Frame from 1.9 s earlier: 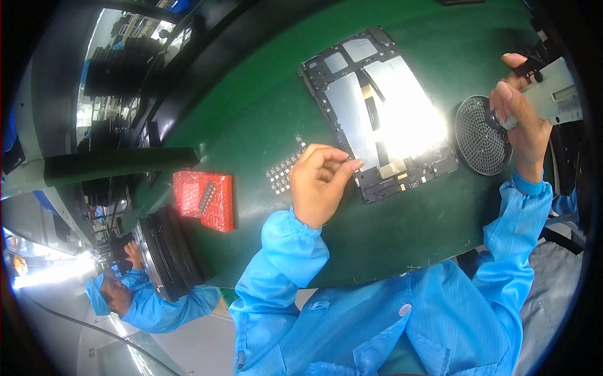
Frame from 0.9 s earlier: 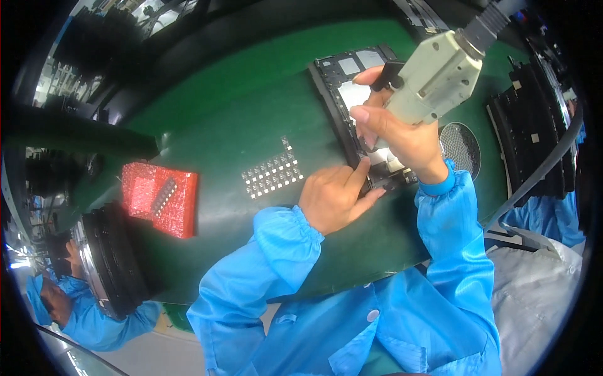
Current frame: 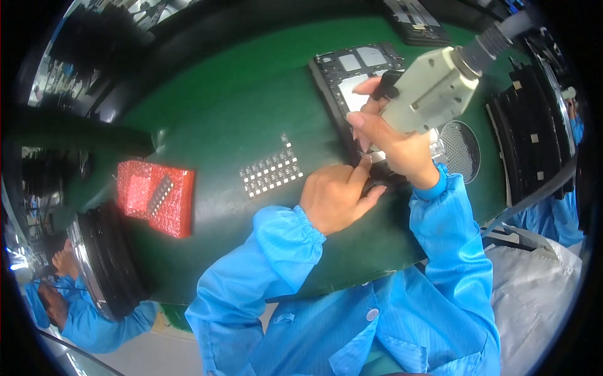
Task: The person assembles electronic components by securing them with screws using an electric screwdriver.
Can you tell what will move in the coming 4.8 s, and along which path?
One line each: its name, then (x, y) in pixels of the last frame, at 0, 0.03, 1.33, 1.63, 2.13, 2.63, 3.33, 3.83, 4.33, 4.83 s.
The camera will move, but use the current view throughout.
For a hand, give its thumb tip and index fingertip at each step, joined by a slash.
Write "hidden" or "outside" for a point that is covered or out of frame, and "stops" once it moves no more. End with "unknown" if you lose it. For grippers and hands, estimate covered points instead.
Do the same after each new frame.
pale grey electric screwdriver: (429, 92) (432, 92) (504, 122) (505, 123) (471, 112) (456, 118) (451, 141) (508, 171) (508, 181) (490, 167)
black tablet chassis with silver plates: (354, 96) (354, 96) (354, 96) (354, 96) (354, 96) (354, 96) (354, 96) (361, 142) (369, 147) (260, 68)
left hand: (377, 191)/(367, 163) (375, 191)/(366, 163) (366, 201)/(367, 171) (365, 203)/(375, 197) (386, 203)/(395, 191) (391, 211)/(398, 193) (390, 211)/(399, 196) (349, 248)/(356, 239) (342, 232)/(338, 208) (196, 134)/(208, 126)
right hand: (354, 122)/(361, 91) (358, 119)/(364, 87) (464, 118)/(470, 102) (466, 117)/(471, 100) (393, 127)/(400, 89) (377, 140)/(380, 102) (371, 158)/(378, 124) (483, 211)/(466, 161) (484, 224)/(468, 202) (462, 210)/(447, 169)

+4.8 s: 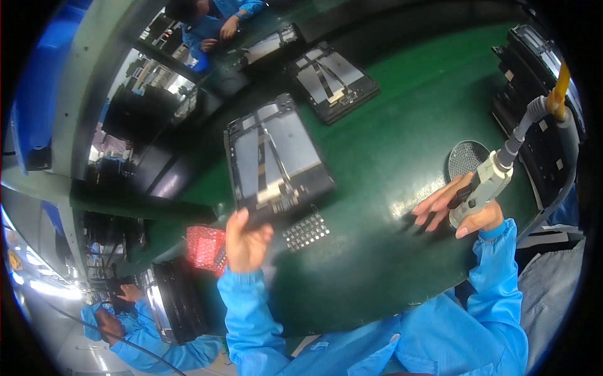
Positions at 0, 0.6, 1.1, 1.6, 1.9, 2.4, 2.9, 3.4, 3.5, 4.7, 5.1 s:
pale grey electric screwdriver: (483, 188) (478, 173) (456, 156) (478, 150) (486, 147) (488, 142) (494, 145) (526, 123) (526, 123) (530, 130) (530, 128)
black tablet chassis with silver plates: (275, 160) (246, 151) stops
black tablet chassis with silver plates: (330, 81) (330, 81) (322, 79) (368, 136) (397, 200) (398, 205) stops
tiny metal bracket: (314, 206) (314, 206) (314, 206) (314, 206) (314, 206) (319, 203) (324, 201) hidden hidden (377, 238) (382, 231)
left hand: (242, 211)/(251, 204) (310, 170)/(298, 158) (318, 122)/(309, 90) (362, 201)/(365, 163) (395, 281)/(394, 248) (331, 225)/(322, 209) (331, 210)/(323, 199) (369, 240)/(363, 245) (400, 264)/(397, 269) (372, 238)/(370, 230) (381, 232)/(379, 226)
right hand: (461, 238)/(436, 204) (447, 219)/(427, 186) (429, 193)/(420, 164) (447, 187)/(435, 151) (459, 195)/(440, 160) (457, 178)/(440, 142) (461, 183)/(448, 144) (486, 144)/(483, 112) (488, 137)/(488, 115) (492, 141)/(491, 114) (498, 131)/(493, 102)

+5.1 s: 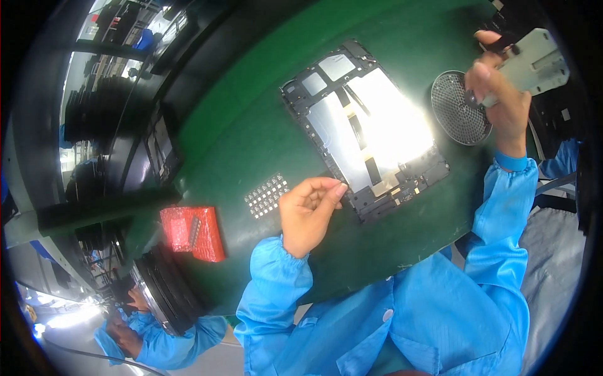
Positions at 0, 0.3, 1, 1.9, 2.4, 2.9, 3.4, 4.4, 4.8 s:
pale grey electric screwdriver: (529, 68) (546, 77) (422, 101) (384, 125) (532, 61) (512, 57) (504, 57) (407, 89) (410, 94)
left hand: (343, 187)/(340, 180) (348, 180)/(344, 174) (363, 200)/(355, 183) (368, 200)/(360, 183) (385, 221)/(383, 204) (388, 198)/(394, 181) (388, 197)/(394, 186) (404, 198)/(409, 175) (407, 195)/(412, 176)
right hand: (487, 64)/(477, 29) (509, 60)/(504, 58) (329, 164)/(322, 114) (317, 172)/(312, 144) (470, 70)/(467, 34) (464, 69)/(463, 39) (455, 71)/(458, 46) (332, 147)/(327, 104) (337, 149)/(334, 108)

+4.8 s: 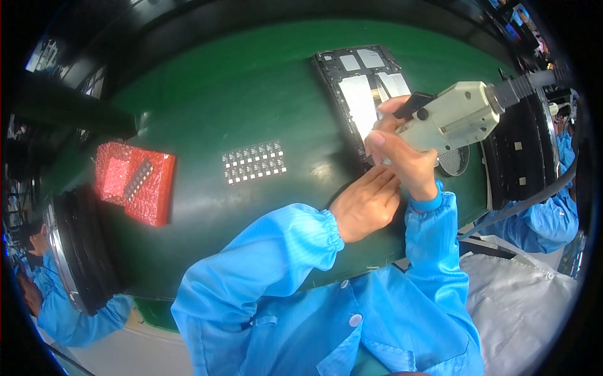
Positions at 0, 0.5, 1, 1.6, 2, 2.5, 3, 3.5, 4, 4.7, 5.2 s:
pale grey electric screwdriver: (449, 119) (448, 124) (423, 107) (449, 98) (381, 215) (413, 196) (422, 198) (399, 185) (426, 195) (516, 131) (499, 121)
black tablet chassis with silver plates: (365, 99) (365, 99) (392, 111) (271, 10) (200, 34) stops
black tablet chassis with silver plates: hidden hidden (540, 128) (540, 128) (540, 128) (541, 116) (537, 112) (540, 116) (504, 27) (366, 153) (372, 153)
left hand: (385, 203)/(395, 187) (384, 206)/(393, 192) (370, 193)/(390, 180) (292, 42)/(298, 34) (500, 109)/(510, 93) (546, 173)/(558, 158) (540, 145)/(552, 145) (549, 127)/(559, 123) unknown
right hand: (370, 137)/(378, 103) (365, 143)/(381, 107) (391, 125)/(403, 88) (429, 143)/(434, 102) (399, 276)/(367, 259) (421, 264)/(389, 253) (424, 268)/(402, 250) (406, 257)/(379, 237) (425, 259)/(405, 236) (484, 120)/(489, 108) (466, 114)/(474, 99)

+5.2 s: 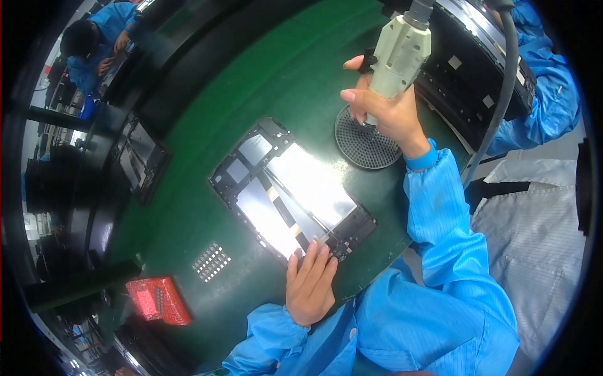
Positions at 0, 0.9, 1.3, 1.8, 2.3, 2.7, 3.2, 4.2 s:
pale grey electric screwdriver: (398, 60) (403, 74) (410, 88) (400, 119) (372, 168) (354, 183) (312, 202) (249, 193)
black tablet chassis with silver plates: (292, 196) (269, 184) stops
tiny metal bracket: hidden (199, 265) (199, 265) (209, 259) (258, 245) (266, 237) hidden hidden
left hand: (324, 272)/(333, 262) (311, 257)/(302, 242) (212, 270)/(194, 260) (210, 262)/(204, 261) (256, 250)/(250, 246) (271, 235)/(269, 232) (285, 249)/(274, 240) (287, 249)/(278, 239)
right hand: (345, 94)/(348, 64) (353, 102)/(351, 72) (385, 85)/(372, 58) (371, 127)/(345, 85) (301, 216)/(278, 146) (294, 226)/(272, 156) (257, 244)/(235, 186) (226, 238)/(216, 212)

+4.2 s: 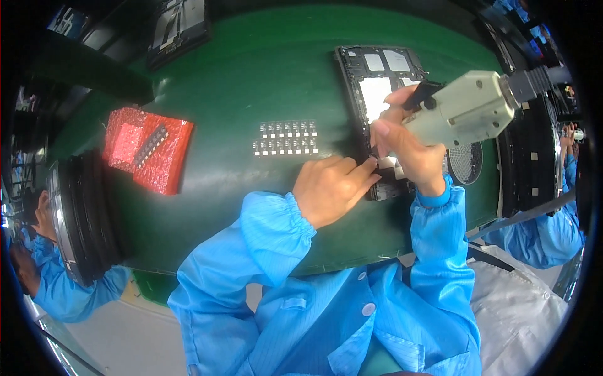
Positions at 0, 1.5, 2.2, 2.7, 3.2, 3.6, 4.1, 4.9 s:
pale grey electric screwdriver: (460, 112) (504, 195) (499, 200) (495, 204) (492, 212) (522, 203) (516, 140) (507, 136)
left hand: (370, 180)/(370, 165) (363, 152)/(371, 133) (363, 155)/(372, 129) (355, 140)/(371, 125) (343, 140)/(368, 120) (344, 172)/(360, 160) (379, 190)/(392, 177) (382, 195)/(393, 192)
right hand: (373, 122)/(383, 94) (463, 195)/(481, 164) unknown

